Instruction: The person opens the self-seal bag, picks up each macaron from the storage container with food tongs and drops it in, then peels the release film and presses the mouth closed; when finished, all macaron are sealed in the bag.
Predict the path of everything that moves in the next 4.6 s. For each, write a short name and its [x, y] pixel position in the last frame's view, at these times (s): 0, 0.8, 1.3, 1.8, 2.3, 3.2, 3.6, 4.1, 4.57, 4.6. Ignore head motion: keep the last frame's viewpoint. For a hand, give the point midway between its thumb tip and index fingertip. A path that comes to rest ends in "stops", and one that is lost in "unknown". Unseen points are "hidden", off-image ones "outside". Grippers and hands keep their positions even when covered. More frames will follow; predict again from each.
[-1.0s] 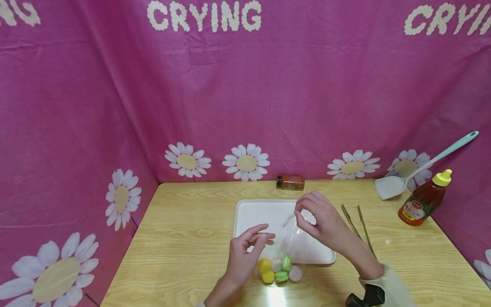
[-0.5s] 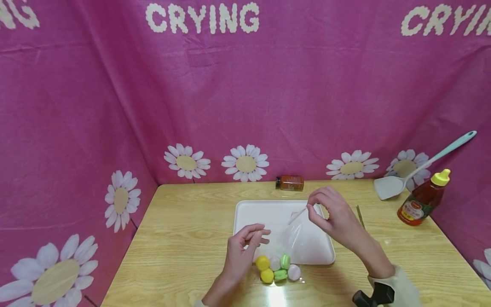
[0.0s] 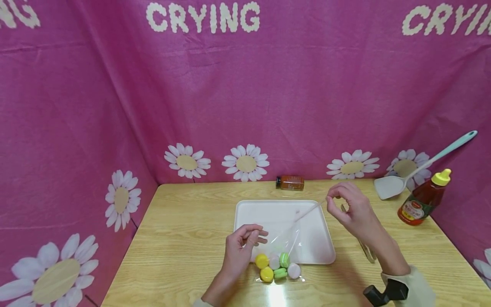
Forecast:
thin translucent release film strip: [308, 211] [324, 205] [350, 204] [324, 214] [290, 196] hidden hidden hidden hidden hidden
left hand: [264, 226] [259, 222] [258, 221] [258, 222] [256, 223] [257, 222] [256, 221] [255, 216] [262, 222] [262, 222]
right hand: [328, 198] [349, 194] [360, 195] [326, 194] [296, 181] [308, 199] [291, 209] [294, 217] [304, 225] [305, 225]

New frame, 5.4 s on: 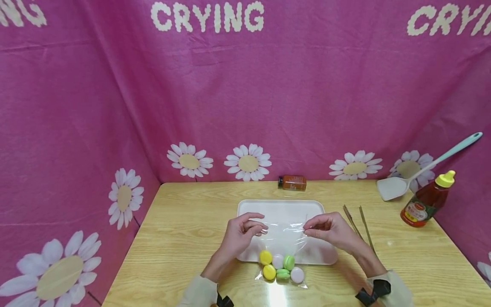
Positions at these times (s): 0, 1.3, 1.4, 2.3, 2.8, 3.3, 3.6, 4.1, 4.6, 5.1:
clear self-seal bag of macarons: [282, 257] [281, 259] [281, 259] [280, 259] [279, 258] [278, 258] [277, 257] [275, 256] [272, 255] [247, 253]
left hand: [266, 219] [271, 225] [270, 225] [267, 224] [267, 225] [265, 224] [263, 223] [258, 222] [254, 220] [228, 219]
right hand: [306, 227] [273, 235] [273, 234] [273, 231] [276, 230] [281, 232] [286, 231] [293, 228] [293, 224] [267, 220]

